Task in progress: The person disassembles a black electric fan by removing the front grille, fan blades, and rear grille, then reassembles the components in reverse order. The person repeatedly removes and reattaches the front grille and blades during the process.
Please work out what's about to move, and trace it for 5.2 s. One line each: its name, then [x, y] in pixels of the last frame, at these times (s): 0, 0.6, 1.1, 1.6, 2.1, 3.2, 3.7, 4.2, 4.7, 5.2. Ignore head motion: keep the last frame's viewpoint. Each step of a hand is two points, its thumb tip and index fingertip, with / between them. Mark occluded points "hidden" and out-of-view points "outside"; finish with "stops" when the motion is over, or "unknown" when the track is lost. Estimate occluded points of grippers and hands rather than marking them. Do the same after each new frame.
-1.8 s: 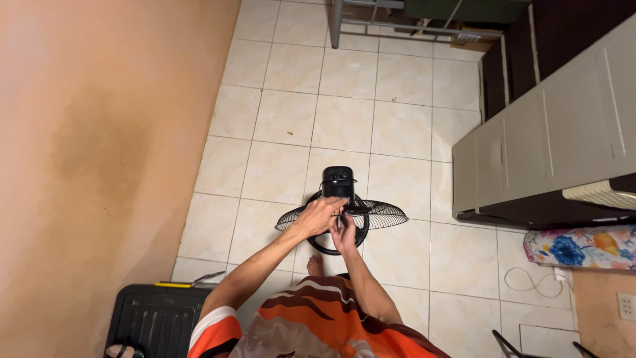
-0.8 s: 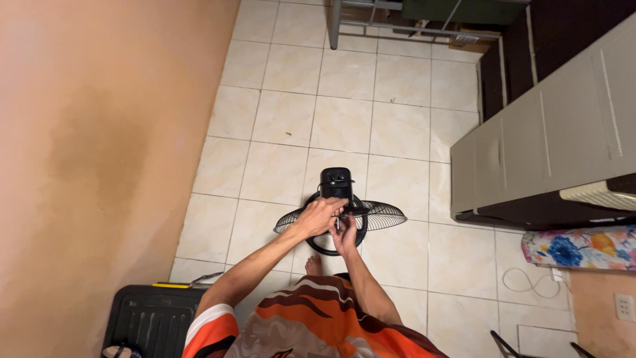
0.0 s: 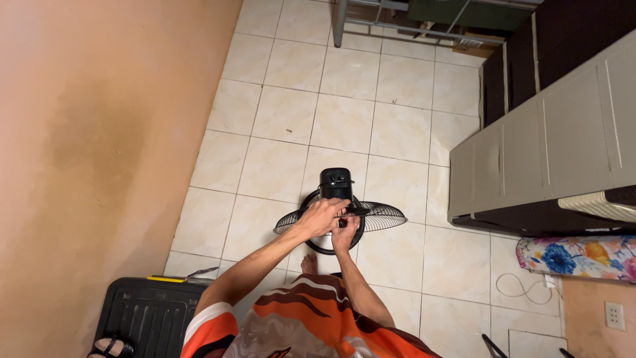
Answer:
black wire rear fan grille: [341, 214] [340, 214] [340, 216] [341, 217] [339, 218] outside outside outside outside outside
black plastic lock nut: [342, 223] [338, 224] [339, 224] [344, 221] [337, 226] outside outside hidden hidden hidden
left hand: [334, 218]/[346, 201] [336, 218]/[346, 202] [336, 217]/[346, 201] [332, 218]/[345, 201] [333, 217]/[345, 204] [443, 276]/[450, 274] outside outside outside outside
right hand: [335, 215]/[340, 211] [336, 213]/[341, 207] [344, 215]/[336, 212] [337, 214]/[346, 211] [339, 214]/[330, 215] outside outside outside outside outside

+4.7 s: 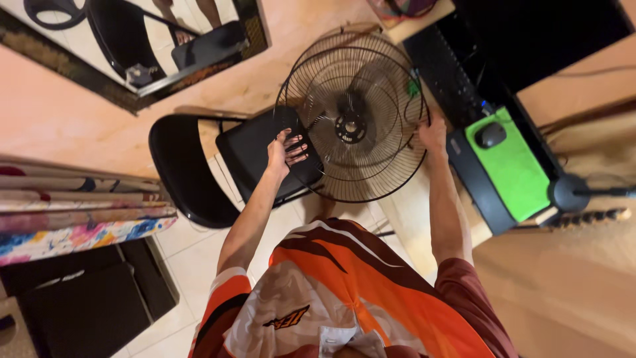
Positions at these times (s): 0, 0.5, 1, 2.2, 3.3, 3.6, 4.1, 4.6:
black wire rear fan grille: [351, 125] [359, 98] [357, 94] [377, 62] [377, 62] [377, 62] [377, 62] [382, 61]
black plastic lock nut: hidden hidden hidden hidden [372, 87] [366, 81] [390, 73] [436, 68]
left hand: [282, 131]/[290, 131] [294, 108]/[300, 109] [295, 115]/[287, 112] [303, 192]/[307, 187] [305, 130]/[308, 124] [313, 128]/[310, 121] [322, 126]/[317, 129] [321, 125]/[319, 126]
right hand: [423, 123]/[427, 107] [424, 93]/[425, 78] [422, 91]/[425, 79] [410, 163]/[409, 159] [368, 103]/[370, 82] [370, 97]/[365, 73] [389, 68]/[388, 64] [427, 72]/[433, 66]

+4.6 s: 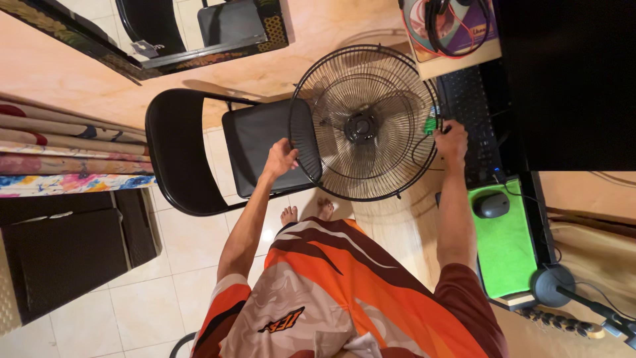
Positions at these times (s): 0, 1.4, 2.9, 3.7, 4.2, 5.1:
black wire rear fan grille: [363, 125] outside outside outside outside outside
black plastic lock nut: [445, 129] [270, 155] outside hidden hidden hidden
left hand: [296, 149]/[294, 149] [33, 351]/outside outside outside outside outside
right hand: [434, 130]/[443, 126] [265, 134]/[261, 140] outside outside outside outside

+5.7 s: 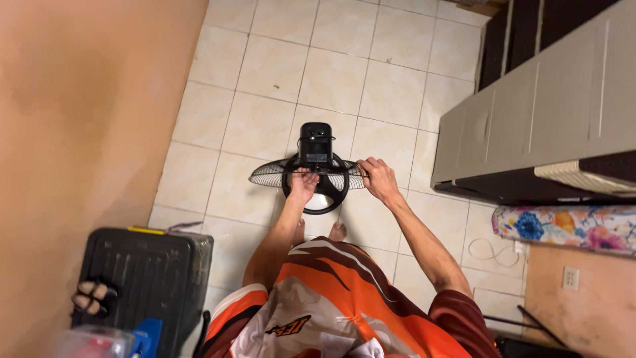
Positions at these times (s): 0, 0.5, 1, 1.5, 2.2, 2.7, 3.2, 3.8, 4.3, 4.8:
black wire rear fan grille: [312, 173] [310, 173] [310, 172] [312, 171] [313, 171] [316, 165] [331, 161] [316, 160] stops
black plastic lock nut: hidden hidden hidden hidden hidden hidden [384, 154] hidden hidden [358, 160]
left hand: [301, 160]/[307, 163] [301, 163]/[302, 163] [302, 164]/[302, 163] [300, 164]/[304, 164] [301, 166]/[304, 164] [302, 164]/[306, 162] [318, 168]/[321, 166] [315, 163]/[321, 164] [316, 160]/[321, 164] [317, 157]/[320, 165]
right hand: [361, 168]/[358, 163] [361, 169]/[356, 163] [361, 169]/[356, 162] [359, 168]/[355, 161] [358, 168]/[356, 163] [367, 166]/[360, 156] [383, 154]/[377, 148] [363, 153]/[356, 147] [360, 154]/[355, 148] [354, 156]/[349, 150]

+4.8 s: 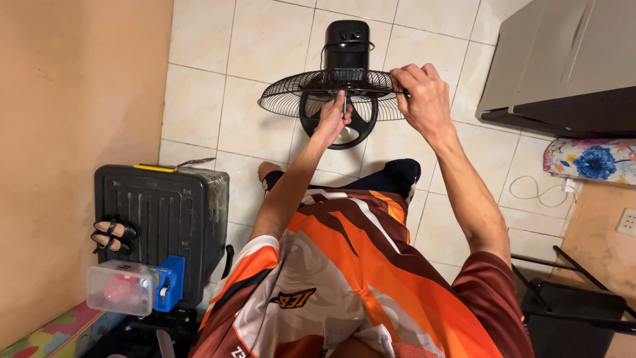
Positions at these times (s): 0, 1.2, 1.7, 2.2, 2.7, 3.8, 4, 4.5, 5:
black wire rear fan grille: [340, 91] [340, 92] [339, 91] [342, 92] [344, 94] [347, 101] stops
black plastic lock nut: [405, 92] [410, 94] [420, 94] [430, 94] [440, 94] [347, 125] [348, 115] stops
right hand: [400, 86]/[394, 75] [398, 80]/[397, 75] [399, 77]/[398, 72] [409, 79]/[408, 74] [412, 94]/[431, 87] [355, 117]/[350, 117] [352, 107]/[351, 109] [353, 106]/[352, 101] [357, 104]/[343, 105]

